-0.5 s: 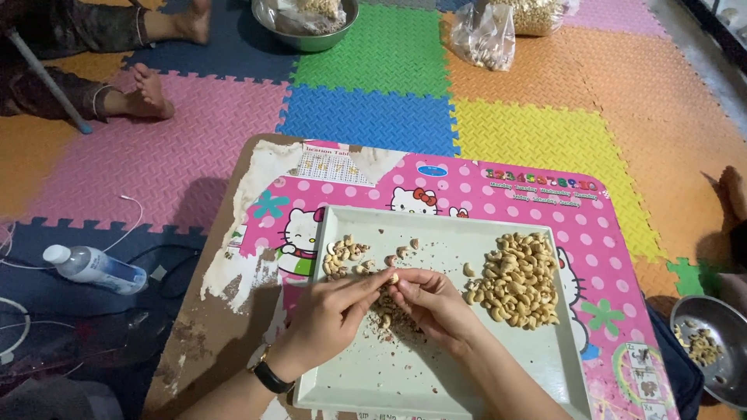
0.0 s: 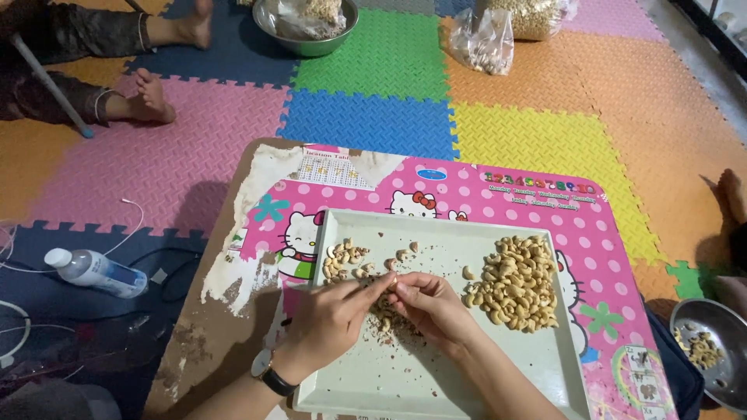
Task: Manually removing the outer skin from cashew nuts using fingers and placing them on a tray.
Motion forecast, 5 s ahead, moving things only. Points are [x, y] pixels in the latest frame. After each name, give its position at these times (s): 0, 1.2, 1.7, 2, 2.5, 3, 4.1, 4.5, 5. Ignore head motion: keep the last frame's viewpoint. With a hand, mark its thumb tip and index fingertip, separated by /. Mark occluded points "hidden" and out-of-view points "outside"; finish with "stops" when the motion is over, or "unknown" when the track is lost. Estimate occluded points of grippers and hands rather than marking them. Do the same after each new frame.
left hand: [367, 300]/[392, 272] [373, 299]/[375, 293] [370, 300]/[395, 269] [371, 296]/[395, 270] [364, 298]/[395, 273] [376, 293]/[373, 291] [369, 300]/[396, 270] stops

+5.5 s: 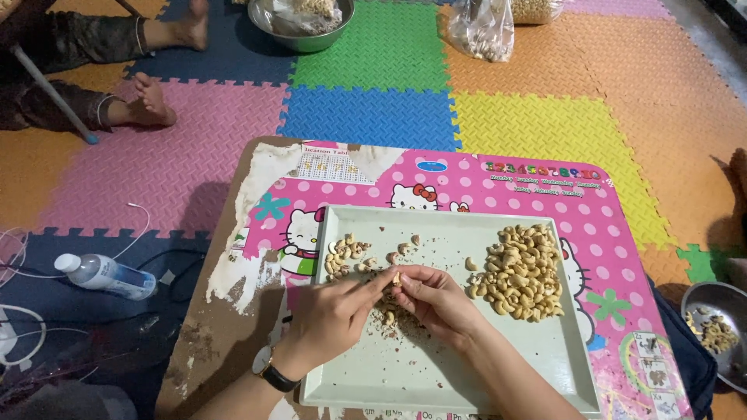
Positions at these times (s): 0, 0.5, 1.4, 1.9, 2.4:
small thin peeling knife: hidden hidden [382, 282] [388, 317] [390, 338]
left hand: [372, 296]/[395, 265] [358, 294]/[395, 270] [370, 292]/[374, 291] [375, 310]/[377, 313] [381, 327]/[377, 329]
right hand: [405, 280]/[393, 272] [406, 281]/[394, 272] [403, 281]/[391, 265] [420, 296]/[416, 289] [446, 283]/[437, 277]

